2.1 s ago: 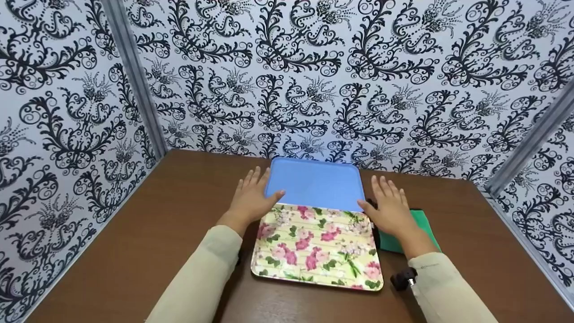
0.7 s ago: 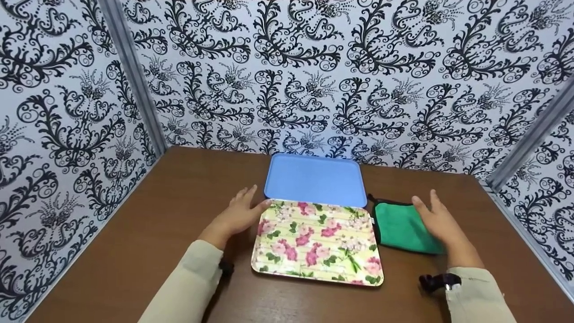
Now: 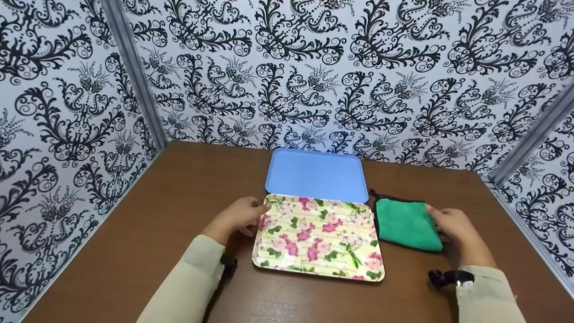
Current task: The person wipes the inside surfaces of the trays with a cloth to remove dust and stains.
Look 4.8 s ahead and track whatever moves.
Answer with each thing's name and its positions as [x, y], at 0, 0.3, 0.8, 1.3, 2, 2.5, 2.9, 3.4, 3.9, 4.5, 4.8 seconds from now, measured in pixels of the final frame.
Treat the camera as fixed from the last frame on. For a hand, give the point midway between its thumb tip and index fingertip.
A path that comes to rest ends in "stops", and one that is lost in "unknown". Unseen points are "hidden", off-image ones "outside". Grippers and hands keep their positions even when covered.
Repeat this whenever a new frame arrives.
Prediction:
floral patterned tray: [317, 236] [317, 236] [318, 236] [318, 236] [318, 235] [318, 234] [319, 232] [320, 229] [322, 227] [324, 222] [325, 220]
green cloth with black trim: [406, 224] [406, 224] [407, 224] [407, 224] [407, 222] [407, 219] [409, 216] [410, 211] [411, 205] [405, 195] [396, 196]
left hand: [267, 207] [268, 217] [266, 225] [266, 226] [266, 224] [264, 225] [270, 220] [270, 215] [274, 212] [277, 207] [277, 206]
right hand: [434, 212] [427, 223] [424, 228] [425, 225] [426, 218] [425, 208] [425, 202] [428, 197] [428, 191] [420, 183] [408, 183]

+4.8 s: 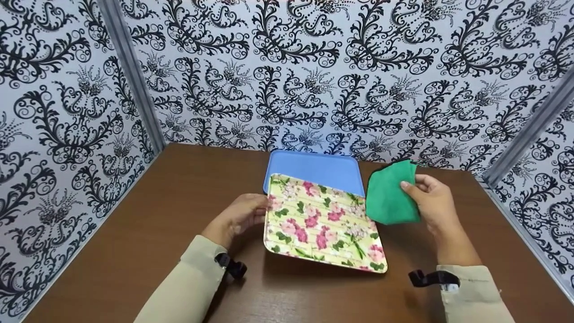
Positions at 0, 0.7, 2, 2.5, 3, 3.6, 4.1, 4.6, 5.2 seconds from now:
floral patterned tray: [323, 221] [324, 216] [325, 209] stops
green cloth with black trim: [392, 195] [361, 201] [343, 202] [330, 199] [314, 199] [307, 205] [306, 207] [308, 209] [314, 204]
right hand: [404, 183] [371, 196] [337, 215] [320, 215] [304, 218] [296, 231] [297, 237] [303, 240] [312, 235]

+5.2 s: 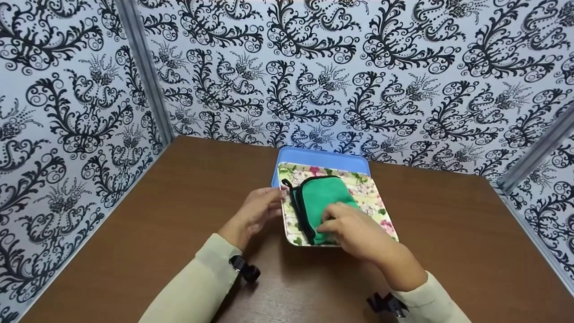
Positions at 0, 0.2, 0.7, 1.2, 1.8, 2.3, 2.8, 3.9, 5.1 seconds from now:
green cloth with black trim: [324, 205] [327, 203] [335, 198] [344, 193] [354, 190] [348, 192] [335, 190] [315, 186] [324, 184]
right hand: [321, 235] [325, 233] [331, 230] [345, 215] [351, 206] [337, 207] [323, 201] [299, 211] [325, 207]

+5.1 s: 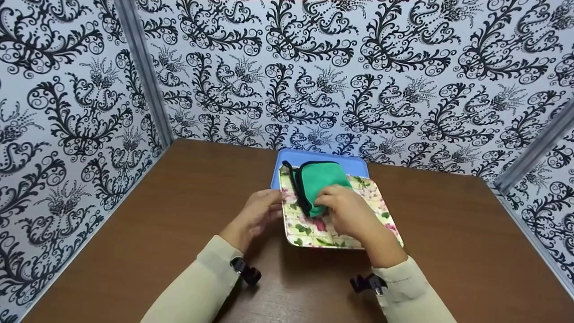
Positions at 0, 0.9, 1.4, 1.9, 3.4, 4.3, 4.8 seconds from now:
green cloth with black trim: [323, 186] [336, 182] [341, 181] [350, 181] [346, 180] [322, 186] [314, 191]
right hand: [324, 208] [340, 203] [343, 202] [351, 198] [349, 197] [327, 206] [318, 212]

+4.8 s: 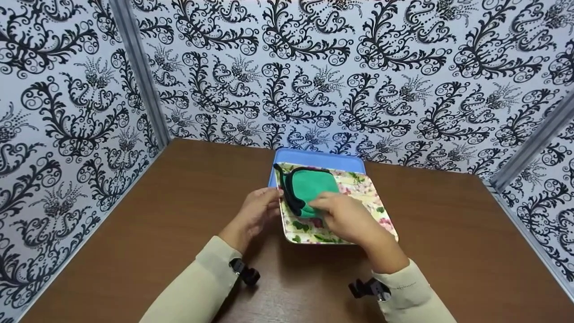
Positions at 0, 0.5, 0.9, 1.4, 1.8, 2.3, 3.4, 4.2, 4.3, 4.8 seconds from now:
green cloth with black trim: [311, 190] [309, 196] [310, 196] [317, 191] [324, 185] [331, 182] [346, 179] [346, 181] [344, 181] [334, 186]
right hand: [315, 211] [310, 221] [318, 223] [331, 212] [337, 207] [341, 206] [355, 196] [359, 198] [358, 201] [354, 208]

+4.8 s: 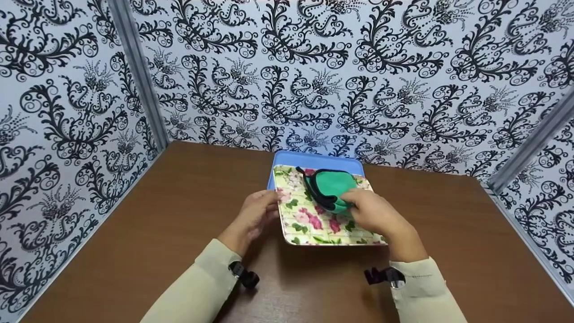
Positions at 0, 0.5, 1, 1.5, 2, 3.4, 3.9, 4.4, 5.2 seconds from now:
green cloth with black trim: [333, 188] [321, 193] [314, 198] [314, 206] [330, 207] [361, 196] [368, 193] [370, 194] [366, 201]
right hand: [353, 210] [341, 216] [329, 220] [324, 233] [337, 231] [367, 216] [372, 217] [374, 217] [374, 223]

